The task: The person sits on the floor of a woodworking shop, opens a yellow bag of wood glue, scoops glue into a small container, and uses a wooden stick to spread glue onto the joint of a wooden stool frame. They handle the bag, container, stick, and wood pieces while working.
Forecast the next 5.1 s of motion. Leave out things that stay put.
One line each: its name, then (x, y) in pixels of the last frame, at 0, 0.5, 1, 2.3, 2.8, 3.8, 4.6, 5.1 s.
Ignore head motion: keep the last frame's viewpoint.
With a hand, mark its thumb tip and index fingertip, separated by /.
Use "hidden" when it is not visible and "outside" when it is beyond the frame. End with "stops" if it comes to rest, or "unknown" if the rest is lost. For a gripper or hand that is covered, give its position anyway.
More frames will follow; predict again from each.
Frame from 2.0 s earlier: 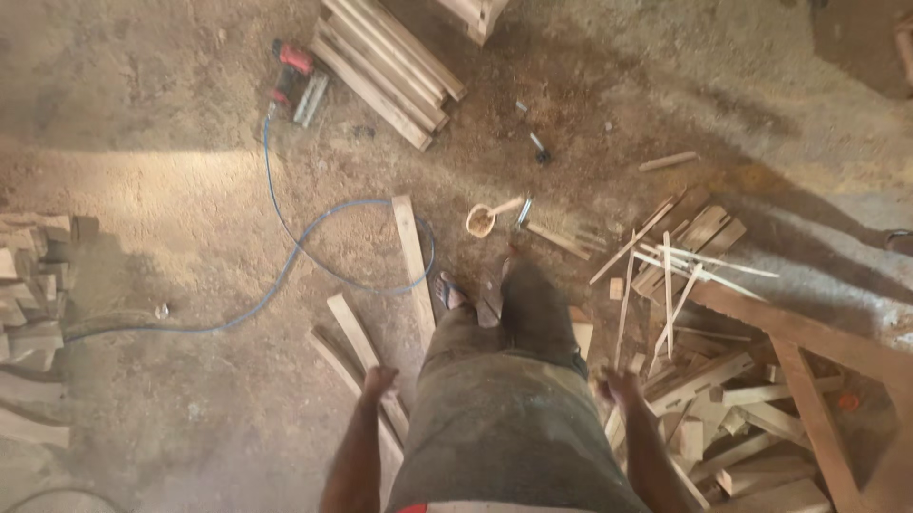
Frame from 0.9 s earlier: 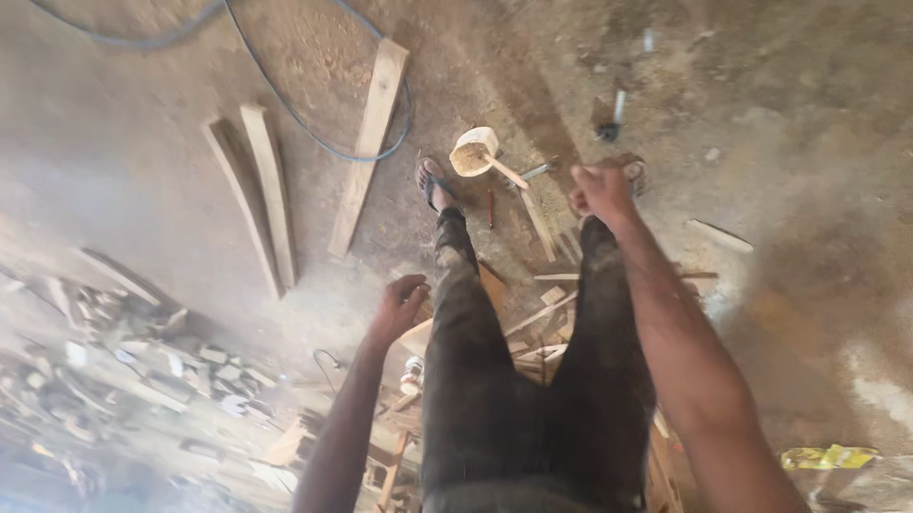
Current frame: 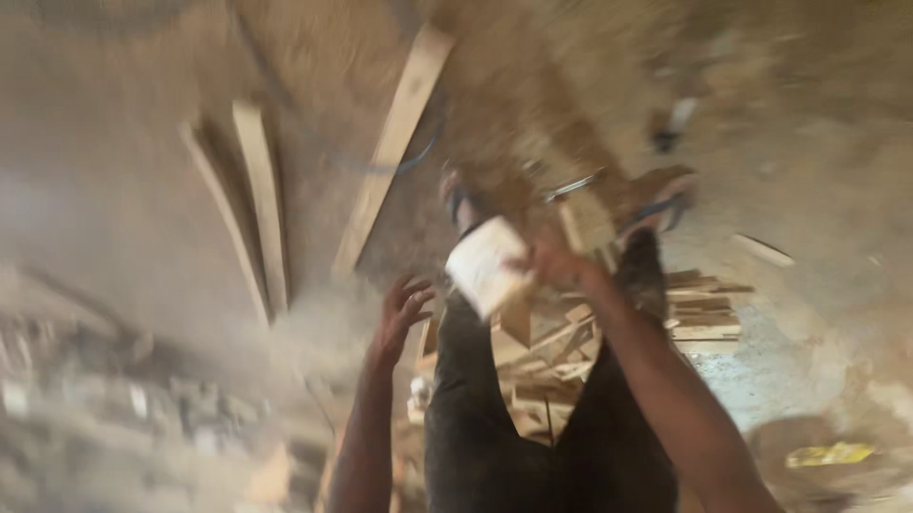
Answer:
white plastic glue tub: (489, 266) (690, 395) outside outside hidden hidden hidden hidden
left hand: (418, 299)/(414, 277) (750, 406)/(788, 302) outside outside unknown
right hand: (489, 263)/(485, 239) (664, 464)/(681, 428) outside outside outside unknown

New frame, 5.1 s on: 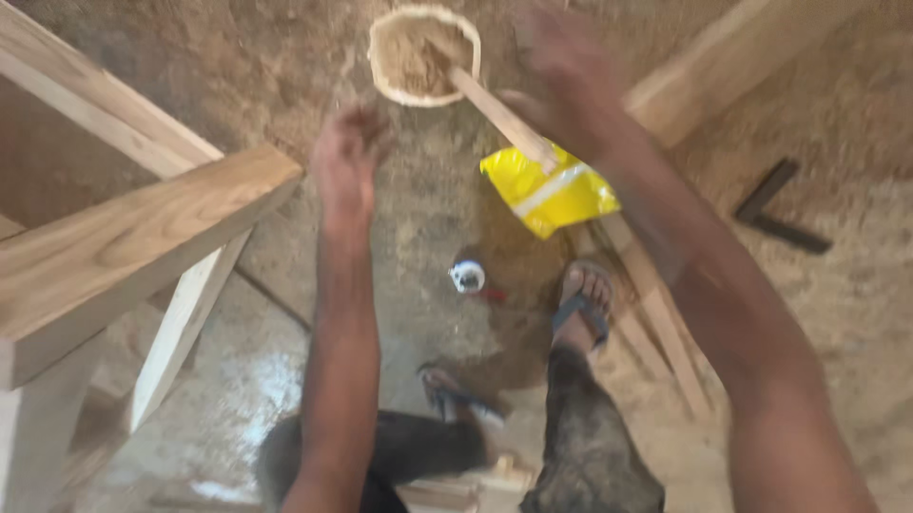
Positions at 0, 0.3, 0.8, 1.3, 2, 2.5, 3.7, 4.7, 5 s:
white plastic glue tub: (424, 56) (424, 56) (424, 56) (424, 56) (424, 56) (424, 56) outside outside outside
yellow wood glue bag: (549, 188) (558, 179) (821, 190) (617, 256) (631, 115) (593, 139) (556, 218) (507, 202) (503, 200)
left hand: (350, 93)/(376, 65) (528, 222)/(512, 174) (715, 376)/(777, 303) (547, 274)/(603, 266) (582, 125)/(636, 124) (541, 117)/(591, 119) (504, 304)/(524, 251) (464, 277)/(469, 203) (460, 257)/(481, 185)

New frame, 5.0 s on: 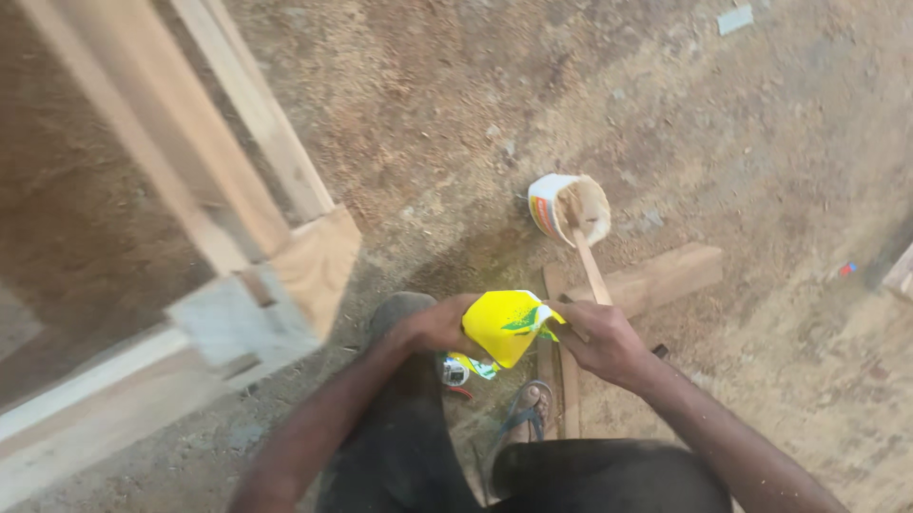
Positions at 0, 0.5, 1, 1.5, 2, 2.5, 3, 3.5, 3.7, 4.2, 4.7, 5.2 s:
white plastic glue tub: (569, 209) (569, 209) (569, 209) (569, 209) (569, 209) (569, 209) (569, 209) (546, 212) (532, 223) stops
yellow wood glue bag: (504, 328) (545, 334) (530, 329) (542, 312) (532, 307) (525, 311) (504, 259) (498, 272) (497, 268) (512, 292) (515, 290) (517, 279)
left hand: (488, 364)/(513, 317) (518, 341)/(540, 300) (514, 351)/(534, 313) (521, 308)/(533, 304) (517, 299)/(525, 299) (508, 308)/(519, 307) (489, 280)/(506, 248) (490, 292)/(505, 256) (486, 291)/(504, 252) (490, 309)/(507, 277) (483, 312)/(488, 249) (444, 298)/(437, 254)
right hand: (553, 332)/(544, 305) (557, 358)/(559, 345) (542, 353)/(543, 344) (567, 295)/(559, 271) (557, 274)/(547, 261) (551, 276)/(543, 251) (562, 257)/(584, 212) (557, 255)/(547, 243) (555, 270)/(548, 262) (651, 322)/(676, 310) (608, 314)/(613, 286) (628, 325)/(632, 300)

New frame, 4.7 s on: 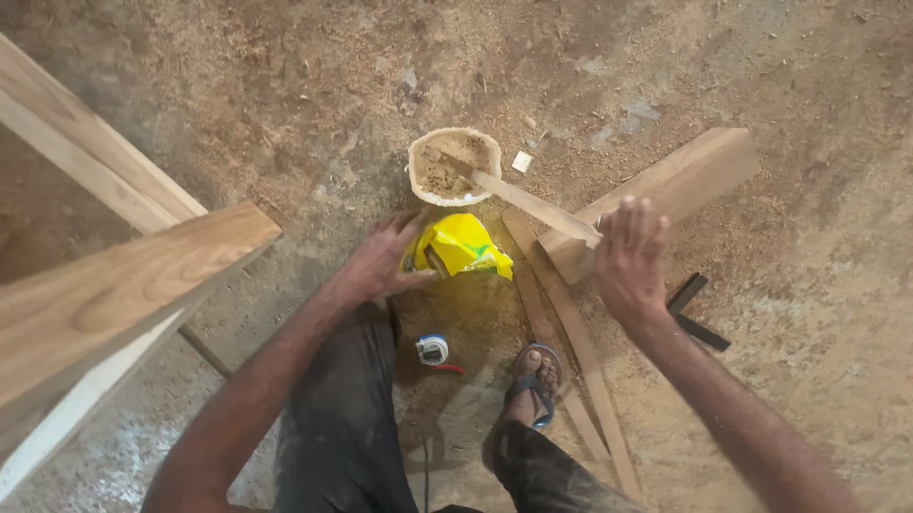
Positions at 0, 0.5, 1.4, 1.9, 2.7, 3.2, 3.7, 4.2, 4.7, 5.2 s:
white plastic glue tub: (454, 167) (454, 167) (472, 151) (491, 139) (490, 141) (492, 137) (499, 140) (508, 131) (503, 130) (545, 151)
flat wooden glue stick: (528, 204) (528, 204) (528, 204) (528, 204) (528, 204) (528, 204) (528, 204) (528, 204) (564, 221) (600, 237)
yellow wood glue bag: (459, 247) (449, 225) stops
left hand: (444, 277)/(435, 202) (397, 269)/(379, 221) (487, 203)/(458, 93) (507, 186)/(479, 82) (497, 179)/(471, 86) (501, 176)/(474, 104) (513, 185)/(488, 96) (508, 170)/(482, 100) (513, 169)/(490, 105) (500, 183)/(486, 117)
right hand: (618, 246)/(616, 211) (649, 255)/(649, 223) (524, 133)/(530, 108) (551, 137)/(528, 121) (546, 135)/(525, 120) (532, 137)/(522, 129) (579, 135)/(576, 139) (563, 141)/(558, 127) (543, 139)/(537, 129) (573, 166)/(572, 157)

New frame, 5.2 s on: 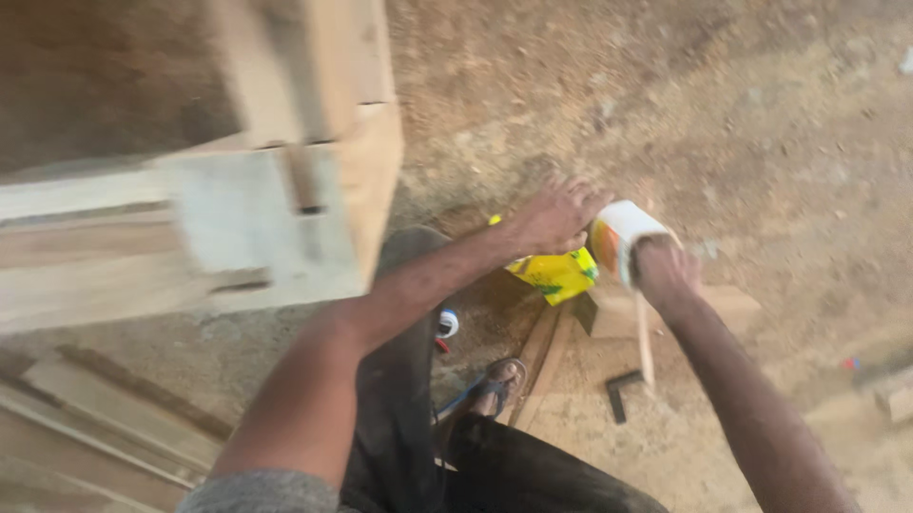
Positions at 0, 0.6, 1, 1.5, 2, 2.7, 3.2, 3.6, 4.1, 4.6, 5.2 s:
white plastic glue tub: (629, 241) (644, 244) (645, 252) (658, 272) (656, 265) (661, 267) (653, 278) (646, 281) (636, 273) stops
flat wooden glue stick: (643, 335) (648, 324) (627, 326) (618, 323) (614, 329) (621, 331) (593, 313) (607, 328) stops
yellow wood glue bag: (553, 271) (553, 271) (553, 271) (553, 271) (553, 271) (553, 271) (553, 271) (553, 271) (565, 277) (572, 290) (587, 437)
left hand: (585, 242)/(613, 188) (641, 258)/(668, 205) (651, 280)/(700, 212) (659, 279)/(689, 223) (665, 283)/(696, 241) (662, 285)/(694, 248) (658, 270)/(672, 232) (659, 266)/(665, 233) (530, 258)/(548, 203) (534, 284)/(557, 225) (553, 428)/(563, 409)
right hand: (637, 263)/(637, 254) (643, 274)/(645, 281) (628, 285)/(628, 274) (639, 301)/(639, 291) (644, 306)/(647, 309) (646, 300)/(653, 298) (677, 306)/(669, 293) (841, 329)/(880, 322) (561, 329)/(585, 309) (572, 279)/(578, 285) (633, 458)/(630, 461)

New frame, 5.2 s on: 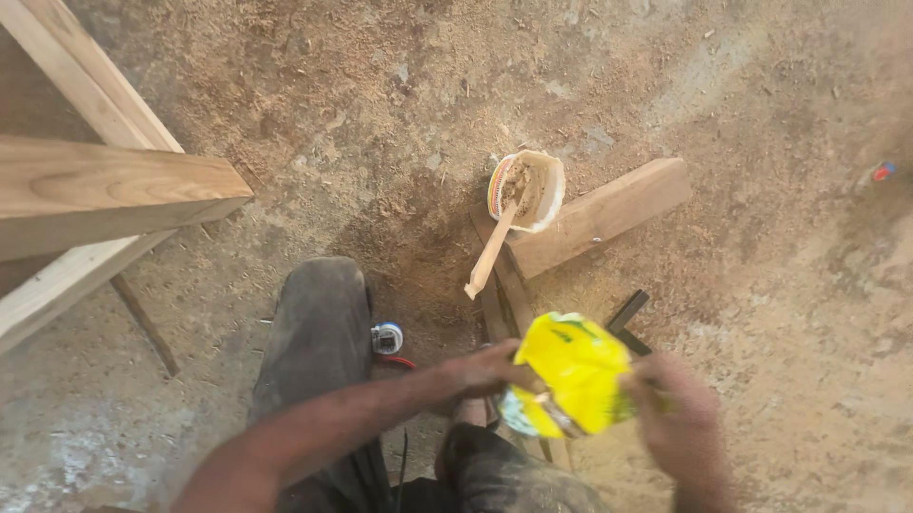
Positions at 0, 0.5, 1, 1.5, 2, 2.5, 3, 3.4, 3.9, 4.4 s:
yellow wood glue bag: (568, 376) (606, 273) (608, 257) (630, 249) (629, 249) (626, 255) (639, 250) (619, 262) (623, 271) (639, 254)
left hand: (540, 388)/(559, 368) (612, 304)/(633, 298) (641, 271)/(640, 263) (660, 252)/(672, 261) (656, 255)/(670, 269) (611, 242)/(663, 256) (602, 219)/(626, 223) (595, 206)/(617, 216) (585, 219)/(604, 240) (579, 211)/(598, 216)
right hand: (630, 376)/(629, 381) (608, 232)/(630, 184) (585, 259)/(608, 207) (601, 229)/(635, 214) (608, 222)/(618, 216) (610, 227)/(610, 219) (622, 225)/(613, 216) (609, 235)/(605, 223) (603, 252)/(607, 232) (615, 239)/(613, 216)

